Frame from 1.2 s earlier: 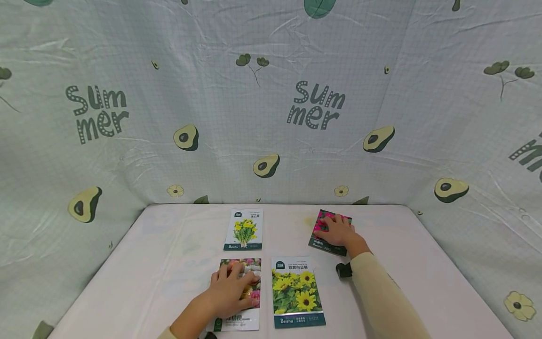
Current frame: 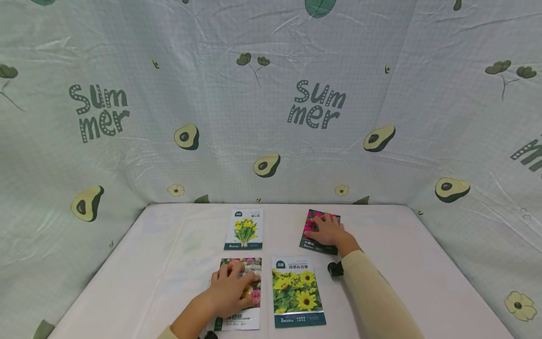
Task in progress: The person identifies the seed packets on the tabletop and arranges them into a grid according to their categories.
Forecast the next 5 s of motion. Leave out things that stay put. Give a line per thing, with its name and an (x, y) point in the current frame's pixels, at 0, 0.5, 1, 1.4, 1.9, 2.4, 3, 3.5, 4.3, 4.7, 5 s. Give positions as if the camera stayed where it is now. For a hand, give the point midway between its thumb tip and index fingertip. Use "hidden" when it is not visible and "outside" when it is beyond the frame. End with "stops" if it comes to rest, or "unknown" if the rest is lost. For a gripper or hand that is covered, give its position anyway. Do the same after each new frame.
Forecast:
dark seed packet with magenta flowers: (321, 232) (317, 232) (313, 231) (311, 232) (308, 231) (305, 231) (301, 231) (298, 230) (294, 229) stops
right hand: (305, 227) (301, 228) (297, 227) (295, 227) (291, 227) (288, 227) (284, 227) (280, 228) (276, 227) stops

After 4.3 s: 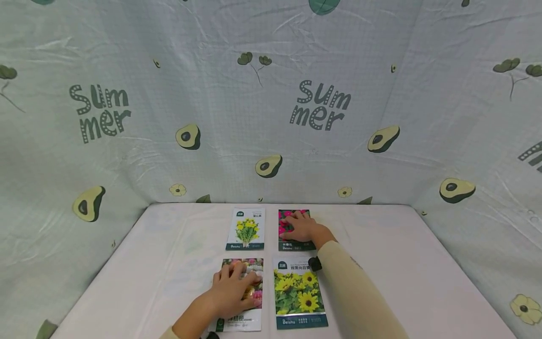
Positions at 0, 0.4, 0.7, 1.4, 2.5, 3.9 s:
left hand: (257, 290) (257, 290) (258, 290) (258, 290) (257, 288) (223, 249)

